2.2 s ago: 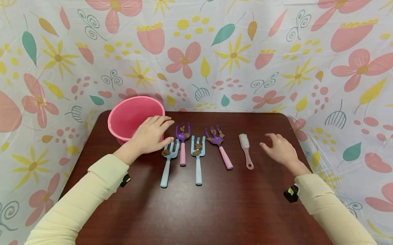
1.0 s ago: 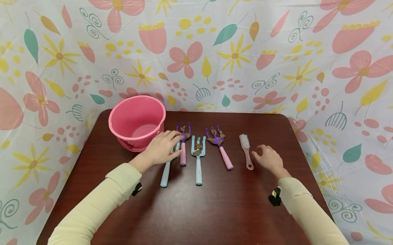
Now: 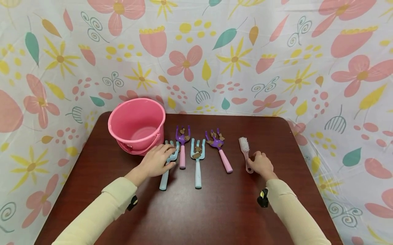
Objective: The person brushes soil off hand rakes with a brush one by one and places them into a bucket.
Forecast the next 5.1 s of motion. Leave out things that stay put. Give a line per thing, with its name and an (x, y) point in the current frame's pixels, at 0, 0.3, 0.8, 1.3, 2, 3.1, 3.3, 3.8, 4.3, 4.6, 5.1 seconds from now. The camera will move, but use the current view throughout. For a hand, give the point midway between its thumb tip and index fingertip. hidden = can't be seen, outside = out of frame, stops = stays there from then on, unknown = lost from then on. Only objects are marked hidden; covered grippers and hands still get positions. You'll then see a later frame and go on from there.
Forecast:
left hand: (182, 156) (181, 159) (180, 162) (178, 164) (176, 165) (176, 167) (176, 167) (173, 168) (174, 169) (175, 169) (171, 170)

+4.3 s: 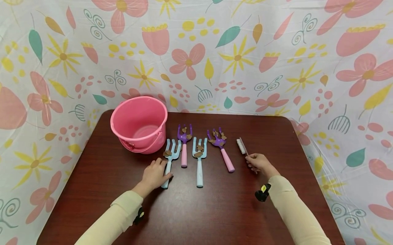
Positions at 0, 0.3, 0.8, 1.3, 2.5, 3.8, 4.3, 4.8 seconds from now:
light blue hand rake: (170, 163) (169, 162) (168, 162) (167, 161) (172, 156) (187, 157) (193, 157) (195, 158)
pink scrub brush: (246, 152) (245, 152) (245, 152) (244, 153) (243, 149) (217, 145) (208, 150) (203, 152)
left hand: (176, 168) (176, 168) (173, 169) (171, 169) (171, 164) (183, 162) (189, 161) (192, 162)
right hand: (253, 159) (252, 158) (253, 158) (253, 158) (252, 153) (228, 151) (220, 154) (215, 155)

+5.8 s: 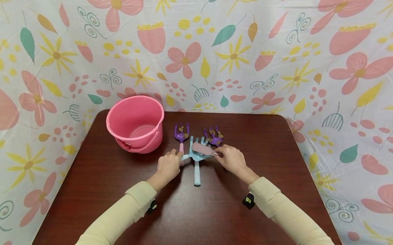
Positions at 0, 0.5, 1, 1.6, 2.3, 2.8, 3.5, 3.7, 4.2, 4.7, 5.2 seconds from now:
light blue hand rake: (190, 156) (189, 156) (189, 154) (192, 155) (190, 154) (187, 150) stops
pink scrub brush: (210, 152) (213, 153) (212, 151) (206, 150) (210, 151) (215, 151) (218, 152) (216, 152) (211, 146) (215, 149) (219, 151)
right hand: (222, 155) (225, 155) (224, 154) (218, 152) (222, 153) (227, 155) (231, 157) (230, 157) (223, 150) (227, 153) (231, 156)

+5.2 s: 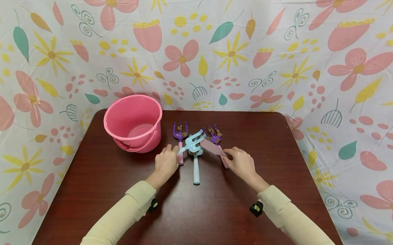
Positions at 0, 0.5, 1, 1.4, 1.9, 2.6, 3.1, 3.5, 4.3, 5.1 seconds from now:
pink scrub brush: (217, 150) (220, 152) (223, 154) (220, 151) (217, 151) (226, 152) (219, 150) (216, 150) (217, 148) (227, 143)
right hand: (230, 155) (233, 157) (236, 158) (232, 156) (229, 155) (239, 157) (232, 155) (229, 154) (230, 152) (238, 147)

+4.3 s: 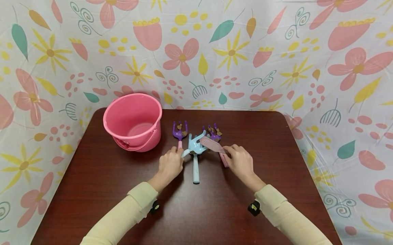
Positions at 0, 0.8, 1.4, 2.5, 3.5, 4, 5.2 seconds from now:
light blue hand rake: (190, 150) (190, 150) (195, 153) (201, 161) (200, 160) (199, 158) (196, 153)
pink scrub brush: (217, 147) (227, 142) (231, 141) (224, 141) (212, 149) (213, 145) (211, 134)
left hand: (188, 155) (189, 157) (196, 161) (205, 169) (205, 165) (204, 165) (202, 159)
right hand: (230, 151) (238, 147) (242, 146) (235, 147) (225, 153) (226, 149) (223, 137)

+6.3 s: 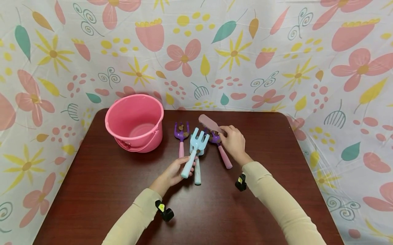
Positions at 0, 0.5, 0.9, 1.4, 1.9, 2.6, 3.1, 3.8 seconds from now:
light blue hand rake: (194, 152) (195, 151) (195, 150) (196, 152) (196, 151) (191, 146) (191, 142) (192, 139)
pink scrub brush: (215, 127) (205, 131) (207, 132) (213, 129) (219, 129) (224, 132) (225, 134) (227, 135)
left hand: (200, 158) (201, 156) (201, 155) (202, 157) (201, 157) (198, 153) (195, 150) (191, 144)
right hand: (226, 130) (218, 135) (219, 136) (226, 133) (230, 133) (235, 136) (236, 138) (238, 138)

